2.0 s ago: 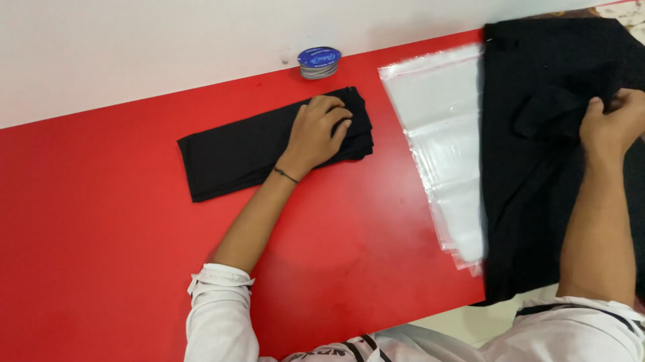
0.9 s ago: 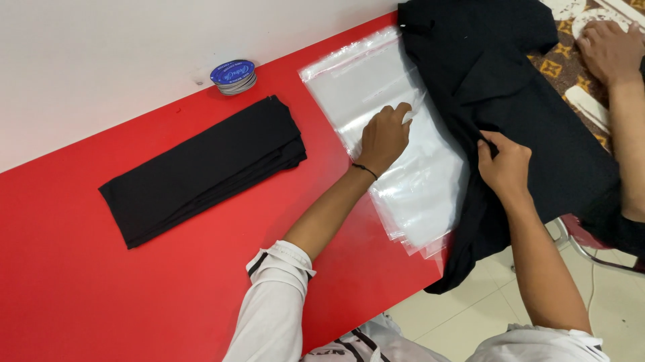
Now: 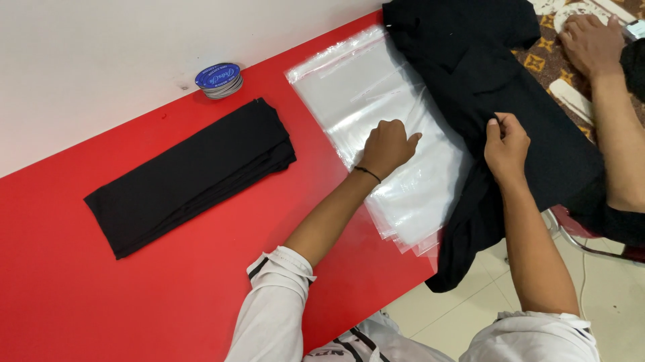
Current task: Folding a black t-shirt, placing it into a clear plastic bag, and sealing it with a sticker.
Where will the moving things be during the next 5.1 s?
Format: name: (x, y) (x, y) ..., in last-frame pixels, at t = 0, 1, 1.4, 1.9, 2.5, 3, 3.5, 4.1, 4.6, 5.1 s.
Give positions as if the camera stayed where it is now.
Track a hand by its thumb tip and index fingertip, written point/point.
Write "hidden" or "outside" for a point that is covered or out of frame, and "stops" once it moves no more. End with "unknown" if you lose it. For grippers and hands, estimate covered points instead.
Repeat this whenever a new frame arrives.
clear plastic bag: (383, 139) (342, 163) (243, 162) (113, 188) (89, 229) (116, 232) (128, 226) (127, 230) (97, 242) (97, 258)
clear plastic bag: hidden hidden (363, 176) (333, 158) (334, 161) (363, 107) (409, 117) (390, 134) (357, 157) (357, 157)
unfolded black t-shirt: (496, 121) (477, 129) (291, 242) stops
left hand: (418, 135)/(396, 146) (290, 128)/(272, 110) (163, 142)/(133, 113) outside outside outside outside (36, 259)/outside (149, 228)/(108, 219) (170, 259)/(117, 219)
right hand: (495, 120)/(487, 120) (432, 133)/(454, 117) (337, 108)/(344, 75) (302, 151)/(311, 120) (321, 183)/(318, 137) (361, 76)/(356, 73) outside/(426, 17) (322, 94)/(340, 59) (199, 209)/(184, 188) (167, 213)/(130, 182)

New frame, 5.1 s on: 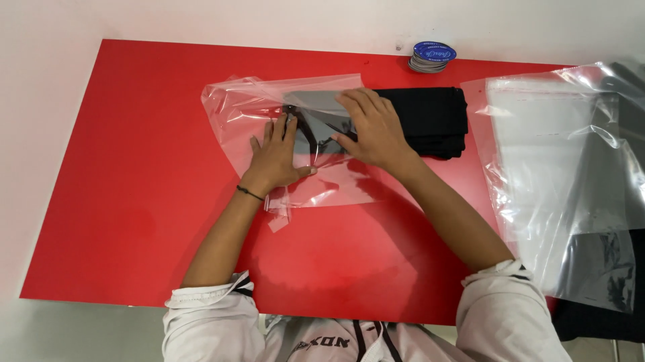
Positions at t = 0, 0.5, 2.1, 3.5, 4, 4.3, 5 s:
folded black t-shirt: (379, 123) (379, 123) (379, 123) (379, 123) (379, 123) (383, 126) (406, 138)
clear plastic bag: (290, 139) (274, 116) (273, 132) (265, 126) (263, 182) (222, 161) (201, 128)
left hand: (312, 174)/(294, 120) (240, 169)/(227, 112) (264, 190)/(254, 141) unknown
right hand: (336, 137)/(336, 96) (376, 83)/(375, 81) (347, 70)/(347, 70) (378, 77)/(383, 91) (377, 96)/(368, 81) (371, 144)/(372, 114) (386, 152)/(385, 131)

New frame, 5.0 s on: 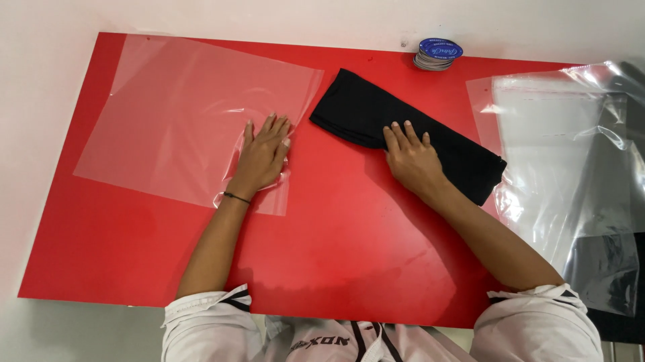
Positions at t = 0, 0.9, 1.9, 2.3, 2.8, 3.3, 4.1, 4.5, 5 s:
folded black t-shirt: (408, 136) (405, 144) (410, 145) (412, 144) (413, 145) (413, 145) (399, 144) (397, 159) (396, 157)
clear plastic bag: (200, 123) (181, 126) (193, 134) (202, 138) (215, 135) (213, 139) (219, 140) (217, 141) (207, 129)
left hand: (288, 142)/(290, 123) (278, 154)/(275, 144) (306, 167)/(283, 143) (287, 146)/(290, 143) (278, 139)/(282, 135) (280, 142)/(283, 137) (290, 147)/(294, 141) (292, 146)/(296, 139) (272, 136)/(276, 130)
right hand: (388, 149)/(387, 128) (375, 161)/(357, 129) (366, 137)/(363, 125) (351, 146)/(348, 125) (311, 144)/(309, 139) (356, 157)/(359, 120) (384, 126)/(379, 117) (355, 166)/(333, 142) (349, 137)/(333, 124)

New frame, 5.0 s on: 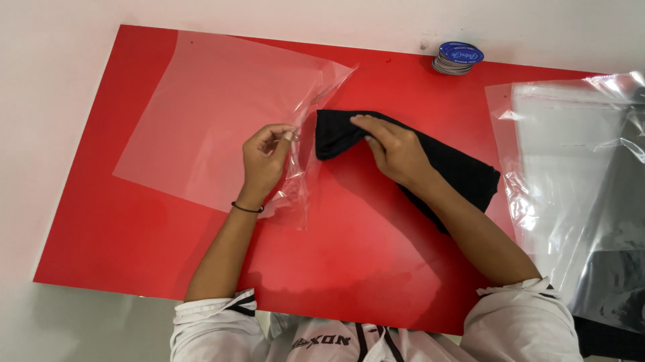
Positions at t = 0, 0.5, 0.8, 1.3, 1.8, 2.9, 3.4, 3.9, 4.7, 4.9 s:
folded black t-shirt: (413, 159) (391, 165) (375, 174) (379, 160) (366, 167) (350, 160) (356, 164) (354, 167) (349, 175) (349, 174)
clear plastic bag: (227, 123) (229, 150) (215, 150) (235, 119) (241, 123) (246, 126) (251, 128) (251, 129) (258, 129) (264, 124)
left hand: (290, 133)/(294, 127) (285, 132)/(289, 124) (297, 137)/(300, 132) (285, 148)/(278, 119) (298, 195)/(263, 137) (294, 205)/(261, 137) (297, 197)/(260, 137) (293, 198)/(255, 136) (291, 203)/(254, 137) (294, 204)/(258, 136)
right hand: (366, 137)/(352, 123) (344, 160)/(324, 136) (321, 174)/(309, 167) (333, 150)/(320, 124) (315, 163)/(296, 142) (323, 137)/(326, 98) (331, 150)/(328, 107) (327, 160)/(319, 117) (325, 166)/(313, 115) (316, 163)/(313, 112)

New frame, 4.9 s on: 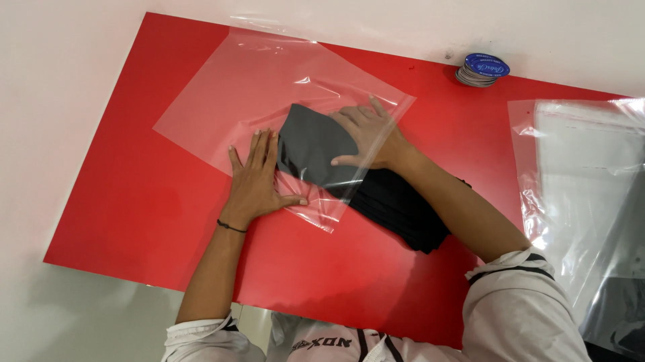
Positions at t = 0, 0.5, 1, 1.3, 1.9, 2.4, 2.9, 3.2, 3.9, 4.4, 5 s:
clear plastic bag: (283, 123) (280, 121) (287, 120) (287, 116) (282, 117) (282, 116) (280, 115) (283, 117) (278, 114) (293, 114) (305, 118)
left hand: (306, 205)/(276, 134) (298, 195)/(259, 133) (305, 200)/(266, 133) (308, 201)/(268, 132) (305, 194)/(265, 129) (302, 185)/(268, 132) (304, 192)/(267, 130) (301, 191)/(258, 131) (303, 195)/(252, 129) (308, 196)/(258, 131) (325, 206)/(280, 135)
right hand: (331, 165)/(332, 114) (321, 164)/(307, 116) (315, 157)/(320, 98) (315, 145)/(325, 95) (388, 216)/(383, 183) (375, 215)/(368, 179) (360, 153)/(345, 128) (326, 148)/(309, 116) (312, 141)/(286, 118) (304, 128)/(312, 105) (318, 120)/(317, 105)

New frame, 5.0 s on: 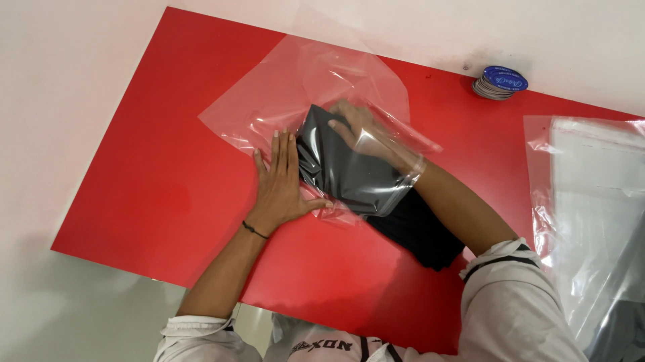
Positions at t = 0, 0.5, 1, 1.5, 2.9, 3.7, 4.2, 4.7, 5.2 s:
folded black t-shirt: (373, 191) (356, 171) (350, 165) (347, 162) (335, 159) (320, 148) (325, 147) (326, 144) (331, 144)
left hand: (334, 211)/(294, 137) (334, 207)/(288, 136) (335, 210)/(289, 139) (335, 211)/(290, 140) (328, 211)/(283, 141) (331, 213)/(285, 143) (329, 215)/(289, 141) (330, 216)/(293, 142) (332, 214)/(306, 148)
right hand: (332, 123)/(331, 108) (323, 111)/(331, 96) (325, 104)/(332, 86) (336, 108)/(334, 93) (322, 118)/(320, 101) (331, 139)/(333, 105) (372, 159)/(381, 137) (365, 171)/(385, 126) (373, 215)/(361, 208)

